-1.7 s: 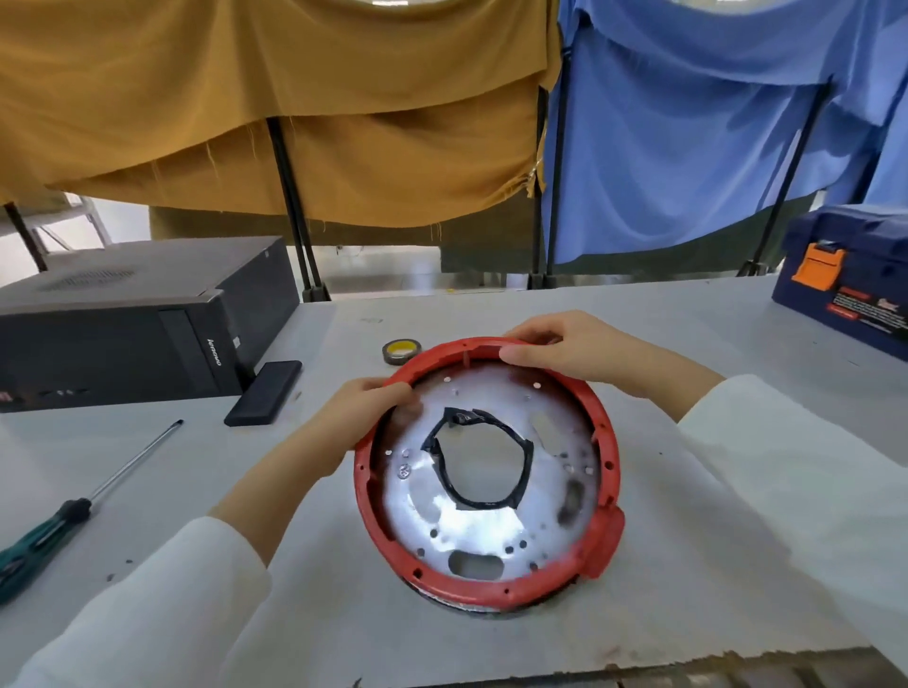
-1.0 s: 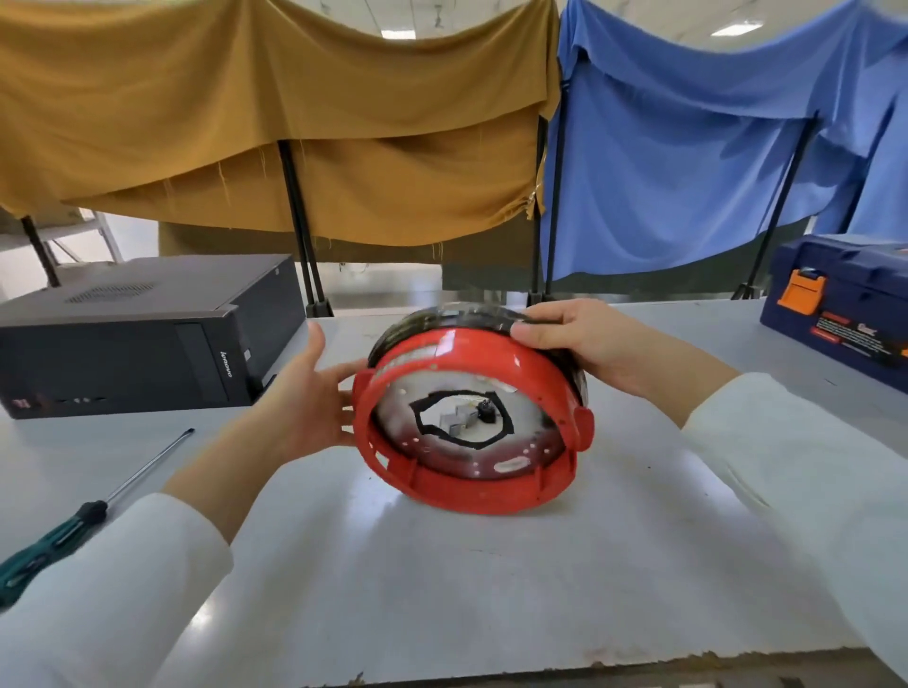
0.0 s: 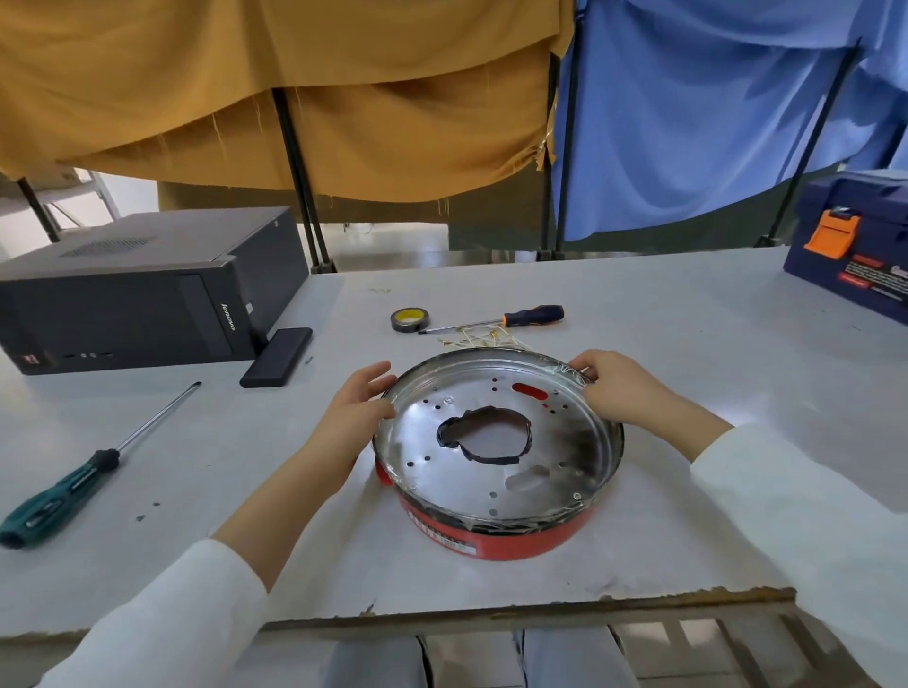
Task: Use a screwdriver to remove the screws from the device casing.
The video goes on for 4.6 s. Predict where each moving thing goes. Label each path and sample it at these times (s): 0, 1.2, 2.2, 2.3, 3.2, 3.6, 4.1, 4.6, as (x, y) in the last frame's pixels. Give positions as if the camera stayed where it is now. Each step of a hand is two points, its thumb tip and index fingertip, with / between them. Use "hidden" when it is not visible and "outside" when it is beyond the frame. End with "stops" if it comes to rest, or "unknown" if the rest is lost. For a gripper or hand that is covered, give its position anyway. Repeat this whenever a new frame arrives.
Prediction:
round red and metal device casing: (495, 448) (503, 443) (501, 455) (503, 461) (504, 452) (504, 456) (516, 472) (518, 473)
navy and orange screwdriver: (506, 319) (503, 313) (526, 292) (527, 292) (526, 270) (492, 267) stops
left hand: (388, 415)/(391, 364) (426, 349)/(456, 334) (432, 358)/(465, 345) (442, 354)/(458, 336) (476, 330)/(485, 344) (421, 359)/(434, 353) (447, 364)/(469, 359) (449, 363)/(474, 358)
right hand: (570, 389)/(563, 376) (542, 321)/(523, 299) (556, 313)/(557, 306) (559, 312)/(559, 306) (555, 187)/(556, 205) (494, 185)/(510, 192) (488, 204)/(500, 206) (495, 192)/(507, 197)

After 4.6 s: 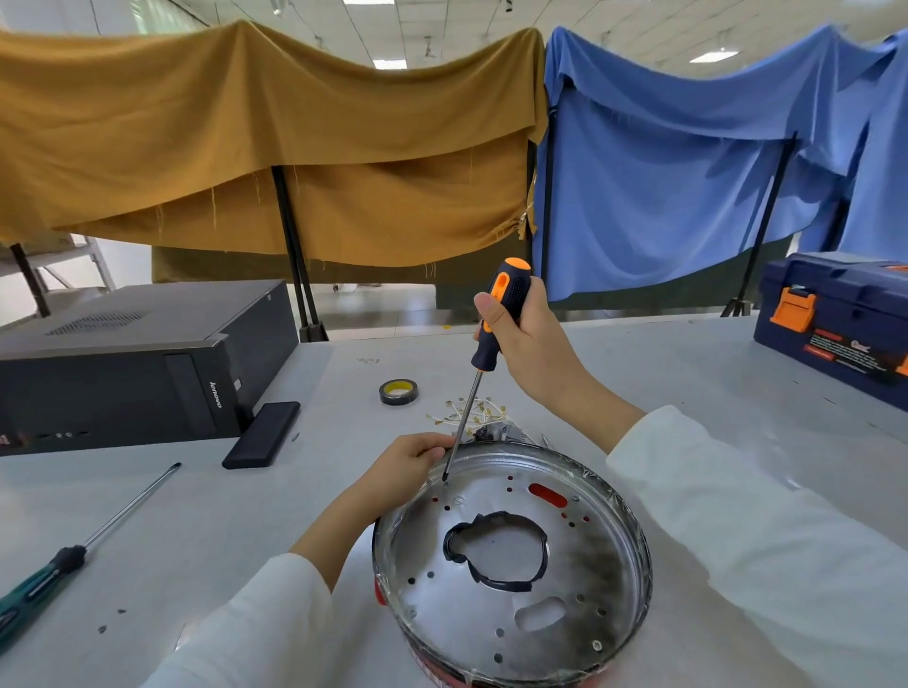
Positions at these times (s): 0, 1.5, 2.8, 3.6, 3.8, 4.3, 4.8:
navy and orange screwdriver: (481, 369) (479, 370) (465, 370) (443, 371) (439, 371) (451, 367) (444, 368)
left hand: (437, 445)/(462, 439) (449, 462)/(469, 454) (448, 461)/(467, 464) (454, 462)/(470, 464) stops
right hand: (481, 291)/(492, 293) (474, 295)/(490, 296) (441, 299)/(475, 294) (414, 308)/(450, 304) (405, 307)/(434, 301) (420, 304)/(441, 306) (410, 312)/(437, 306)

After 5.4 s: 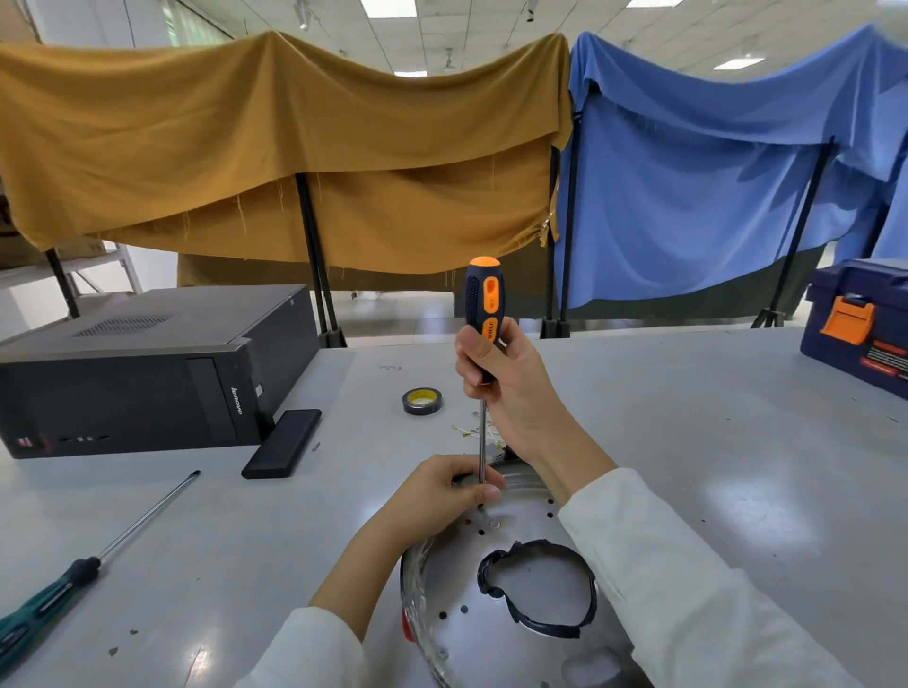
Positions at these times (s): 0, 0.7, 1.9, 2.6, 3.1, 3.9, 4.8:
left hand: (497, 487)/(505, 485) (494, 482)/(497, 481) (457, 492)/(485, 458) stops
right hand: (461, 334)/(471, 333) (483, 335)/(468, 342) (464, 302)/(475, 304) (487, 294)/(473, 305) (482, 296)/(462, 301) (461, 303)/(476, 305) (461, 299)/(478, 294)

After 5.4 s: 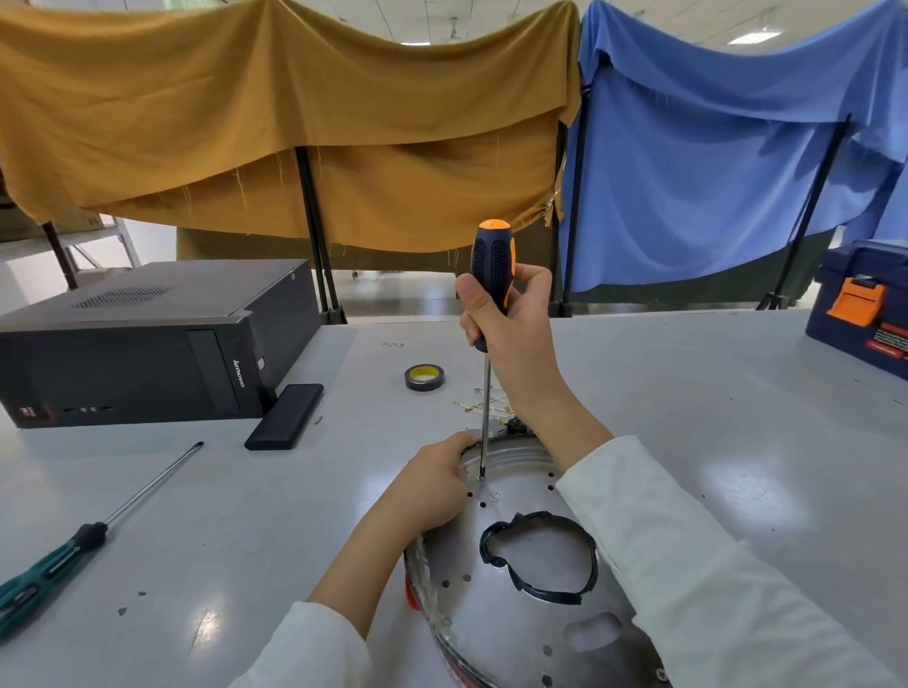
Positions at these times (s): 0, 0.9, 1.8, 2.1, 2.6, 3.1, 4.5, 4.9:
left hand: (452, 468)/(483, 432) (456, 468)/(487, 433) (452, 464)/(484, 433) (453, 466)/(485, 432) (452, 464)/(486, 431) (467, 472)/(480, 449) (483, 465)/(482, 458) (484, 462)/(481, 459)
right hand: (460, 280)/(486, 273) (467, 282)/(493, 275) (463, 290)/(484, 281) (483, 279)/(488, 279) (469, 291)/(492, 282) (475, 287)/(476, 283) (500, 285)/(486, 281) (486, 287)/(493, 284)

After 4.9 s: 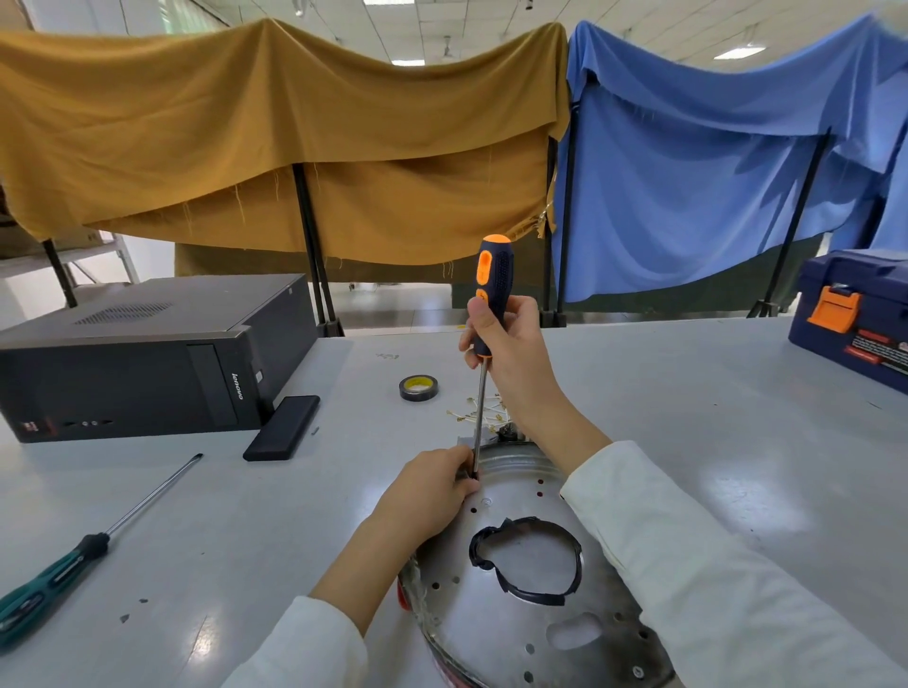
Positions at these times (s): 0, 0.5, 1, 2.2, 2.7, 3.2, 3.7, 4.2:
left hand: (475, 469)/(471, 466) (478, 475)/(478, 466) (474, 477)/(479, 473) (474, 464)/(462, 453) (474, 470)/(469, 460) (467, 470)/(471, 470) (445, 476)/(470, 468) (468, 470)/(465, 471)
right hand: (471, 301)/(479, 299) (452, 309)/(466, 299) (454, 307)/(469, 302) (461, 308)/(472, 306) (460, 306)/(475, 303) (452, 306)/(471, 301) (452, 303)/(466, 303) (475, 306)/(453, 310)

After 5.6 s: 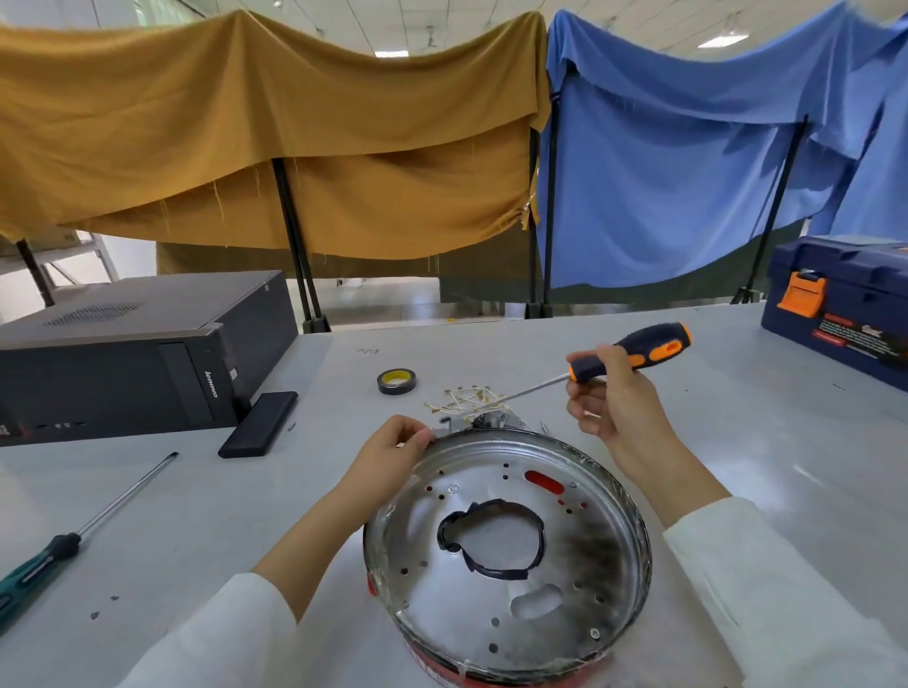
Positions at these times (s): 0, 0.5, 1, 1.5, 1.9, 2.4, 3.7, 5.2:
round red and metal device casing: (506, 555) (508, 554) (520, 563) (518, 558) (512, 554) (487, 563) (473, 571) (483, 569)
navy and orange screwdriver: (572, 374) (486, 421) (475, 426) (475, 424) (482, 404) (500, 392) (513, 361) (483, 361)
small screw: (430, 434) (396, 431) (384, 412) hidden hidden hidden hidden hidden
left hand: (429, 426)/(431, 433) (395, 425)/(392, 427) (375, 412)/(383, 415) (381, 406)/(383, 397) (439, 419)/(445, 423) (388, 467)/(411, 444) (417, 449)/(421, 452) (410, 458)/(413, 462)
right hand: (587, 351)/(564, 362) (500, 451)/(467, 435) (489, 456)/(466, 440) (485, 457)/(465, 440) (486, 436)/(464, 412) (470, 416)/(473, 393) (488, 326)/(510, 355) (458, 320)/(477, 332)

